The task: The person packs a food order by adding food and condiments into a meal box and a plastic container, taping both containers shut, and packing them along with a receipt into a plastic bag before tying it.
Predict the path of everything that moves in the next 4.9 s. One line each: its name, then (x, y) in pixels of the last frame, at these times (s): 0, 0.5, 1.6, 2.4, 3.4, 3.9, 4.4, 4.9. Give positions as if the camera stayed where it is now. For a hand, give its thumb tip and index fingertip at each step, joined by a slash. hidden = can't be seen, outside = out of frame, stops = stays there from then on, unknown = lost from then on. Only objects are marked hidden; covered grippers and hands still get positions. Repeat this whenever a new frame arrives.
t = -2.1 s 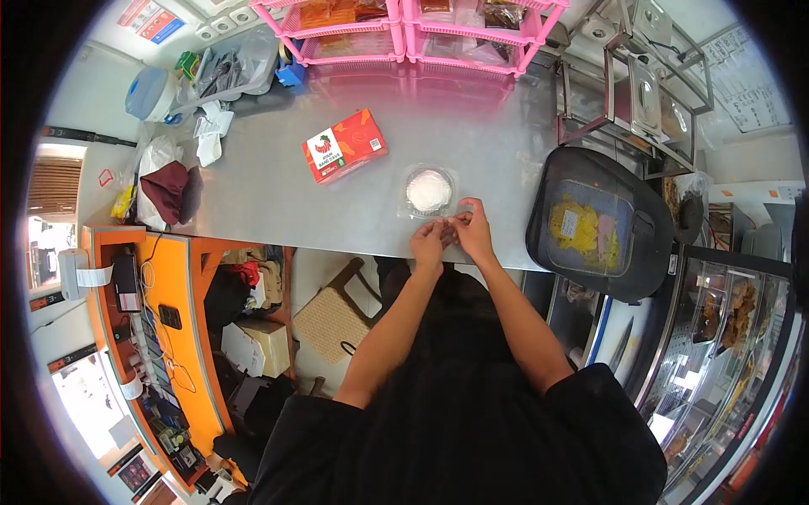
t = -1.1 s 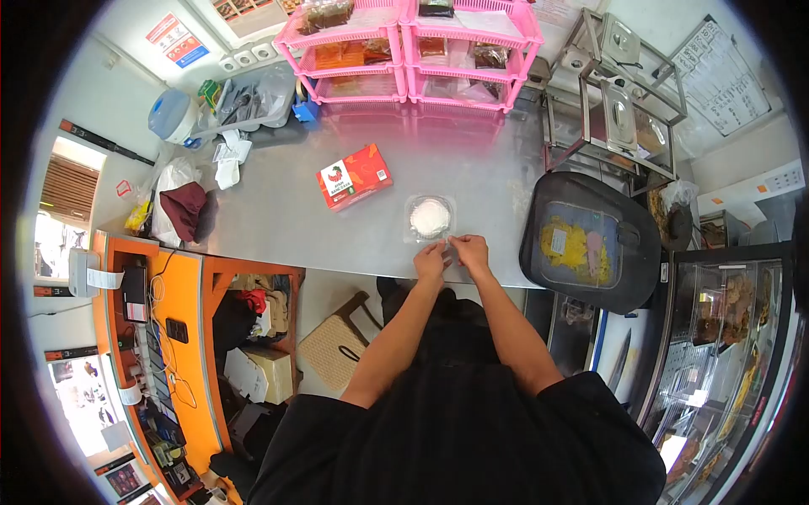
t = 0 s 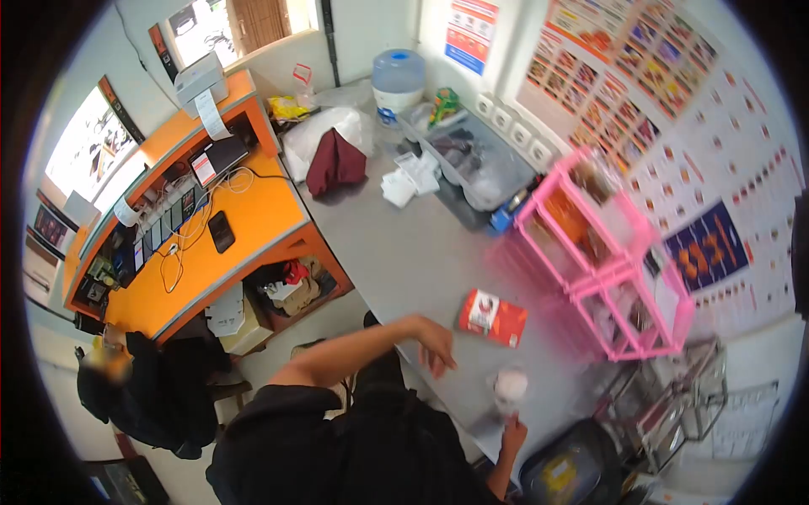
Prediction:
maroon cloth: (335, 163) (351, 193) (351, 200) stops
clear plastic bag: hidden hidden hidden hidden hidden (368, 143) (350, 119) (387, 112)
left hand: (454, 367)/(442, 373) (366, 207)/(363, 199) (322, 139)/(324, 138) (305, 69)/(306, 70) (339, 147)/(331, 134) (355, 139)/(354, 127) (354, 145)/(358, 131) (345, 135)/(370, 137)
right hand: (514, 414)/(504, 424) (435, 198)/(433, 199) (333, 147)/(332, 139) (323, 79)/(323, 66) (356, 149)/(357, 149) (356, 140)/(358, 141) (365, 100)/(367, 103) (445, 72)/(442, 74)

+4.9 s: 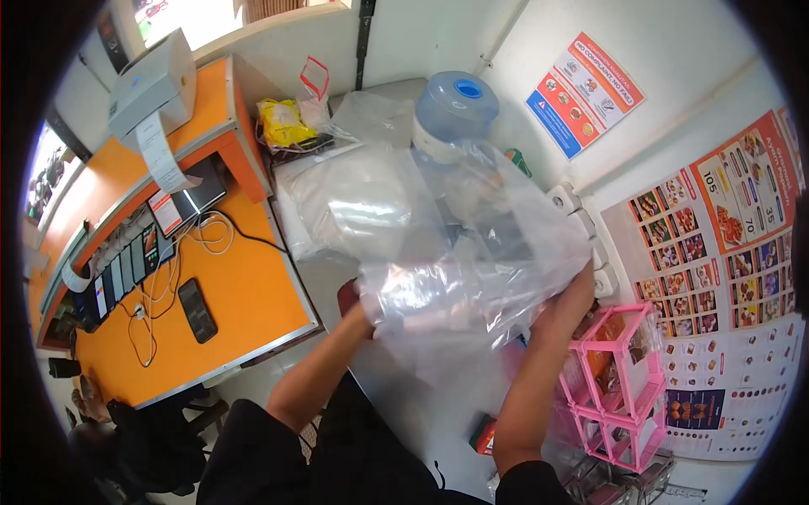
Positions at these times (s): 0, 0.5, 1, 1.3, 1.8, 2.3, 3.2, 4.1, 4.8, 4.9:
clear plastic bag: (474, 259) (386, 410) (443, 489) (443, 501) outside outside outside outside (405, 481) (401, 491)
left hand: (392, 265)/(427, 263) (305, 444)/(364, 411) outside/(390, 500) outside outside outside outside outside outside outside
right hand: (591, 249)/(575, 230) (489, 394)/(477, 376) (515, 453)/(506, 434) (516, 466)/(508, 450) outside (504, 453)/(501, 451) (466, 461)/(468, 452) (408, 480)/(447, 465) (385, 453)/(409, 437) (375, 469)/(399, 457)

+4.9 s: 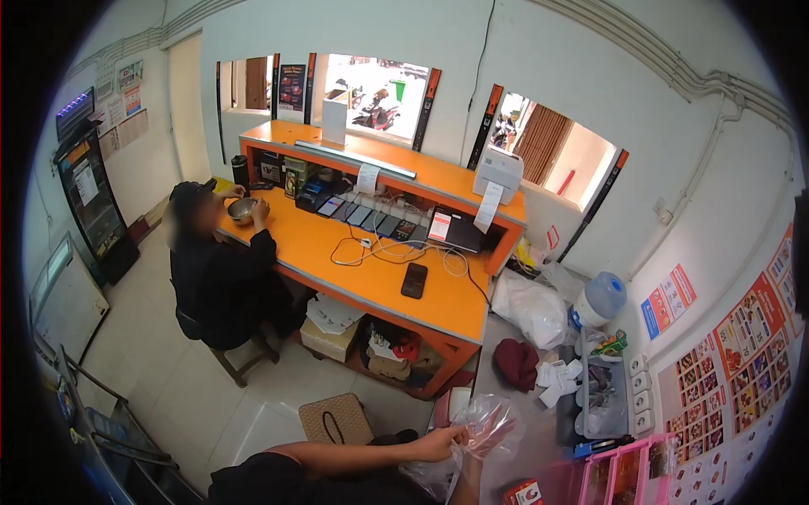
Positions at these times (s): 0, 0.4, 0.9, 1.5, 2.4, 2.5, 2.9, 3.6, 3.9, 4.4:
clear plastic bag: (480, 438) (445, 448) (406, 450) (403, 427) (453, 468) (459, 468) (452, 463) (477, 484) (482, 474) (523, 447)
left hand: (456, 453)/(465, 443) (422, 464)/(443, 447) (393, 416)/(405, 424) (397, 387)/(412, 393) (411, 418)/(416, 427) (425, 413)/(430, 432) (422, 413)/(426, 413) (458, 415)/(463, 429) (463, 436)/(471, 422) (502, 410)/(495, 410)
right hand: (466, 422)/(501, 413) (427, 452)/(443, 436) (416, 459)/(411, 446) (421, 448)/(421, 446) (482, 502)/(477, 497) (479, 499)/(475, 496) (471, 496)/(473, 488) outside outside/(527, 496) (513, 474)/(527, 466)

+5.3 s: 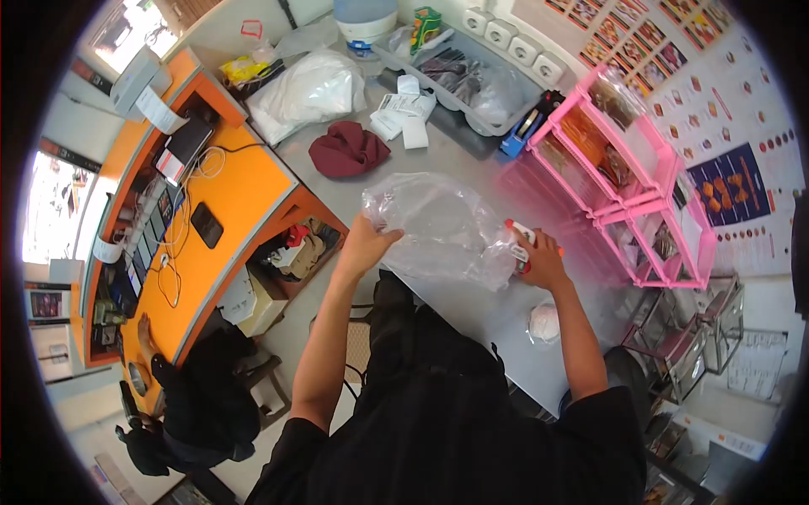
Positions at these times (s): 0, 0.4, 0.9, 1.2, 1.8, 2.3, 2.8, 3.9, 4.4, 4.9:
red meal box: (531, 247) (536, 262) (411, 248) (432, 257) (450, 240) (461, 244) stops
clear plastic container of rice: (545, 322) (545, 322) hidden hidden hidden (540, 320) (516, 325) (451, 236) stops
clear plastic bag: (442, 231) (441, 230) (437, 236) (439, 235) (448, 242) (459, 245) (452, 251) (487, 251) (473, 251) (464, 265)
left hand: (397, 232)/(391, 204) (398, 258)/(384, 210) (387, 273)/(371, 237) (392, 258)/(373, 229) (395, 255)/(386, 240) (409, 241)/(402, 218) (409, 263)/(394, 233) (461, 256)/(456, 234) (435, 227)/(420, 200) (412, 254)/(409, 225)
right hand: (522, 273)/(518, 232) (553, 305)/(535, 238) (428, 280)/(408, 236) (442, 281)/(414, 261) (451, 269)/(438, 250) (549, 322)/(567, 315) (534, 327)/(538, 309) (567, 238)/(568, 220) (534, 238)/(544, 186) (519, 241)/(518, 200)

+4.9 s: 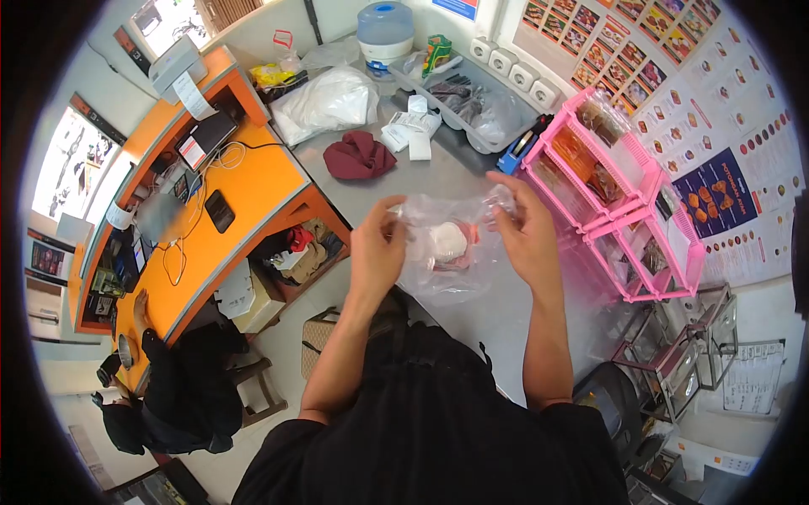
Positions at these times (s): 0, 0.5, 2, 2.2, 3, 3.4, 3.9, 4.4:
clear plastic bag: (450, 242) (487, 240) stops
white paper receipt: (120, 216) (120, 216) (141, 179) (193, 148) (345, 160) (344, 169) (350, 182) (348, 208)
left hand: (405, 227)/(405, 201) (309, 209)/(302, 187) (138, 191)/(141, 188) (176, 167)/(178, 163) (322, 203)/(329, 208) (319, 194)/(326, 208) (321, 202)/(318, 179) (339, 181)/(335, 195)
right hand: (495, 211)/(494, 176) (526, 206)/(552, 171) (186, 194)/(183, 187) (198, 162)/(214, 151) (337, 155)/(340, 158) (345, 159)/(342, 173) (364, 161)/(349, 182) (387, 169)/(371, 178)

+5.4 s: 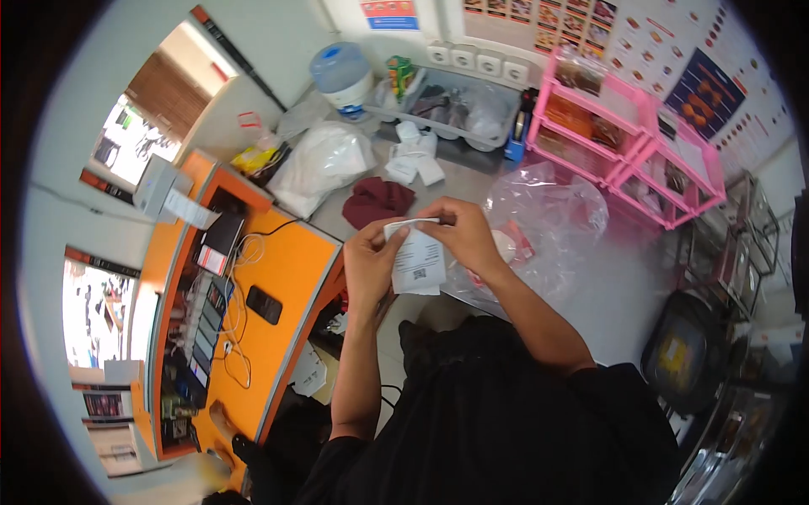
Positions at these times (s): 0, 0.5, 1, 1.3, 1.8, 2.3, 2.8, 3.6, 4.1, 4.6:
clear plastic bag: (537, 234) (537, 234) (537, 234) (539, 246) (524, 248) (530, 247) (527, 242) (492, 258) (471, 249) (479, 273)
white paper receipt: (416, 258) (462, 254) (613, 213) (572, 204) (503, 249) (487, 247) (492, 239) hidden hidden hidden
left hand: (403, 227)/(408, 225) (449, 256)/(449, 252) (548, 228)/(544, 191) (549, 241)/(525, 236) (443, 264)/(431, 241) (463, 245)/(471, 252) (471, 233)/(478, 235) (474, 229)/(485, 228) (505, 277)/(478, 232) (503, 243)/(490, 228)
right hand: (419, 226)/(417, 219) (483, 228)/(484, 222) (589, 236)/(586, 225) (563, 234)/(559, 224) (525, 247)/(513, 235) (503, 233)/(499, 223) (512, 237)/(512, 234) (486, 257)/(481, 218) (458, 223)/(438, 190) (432, 255)/(410, 220)

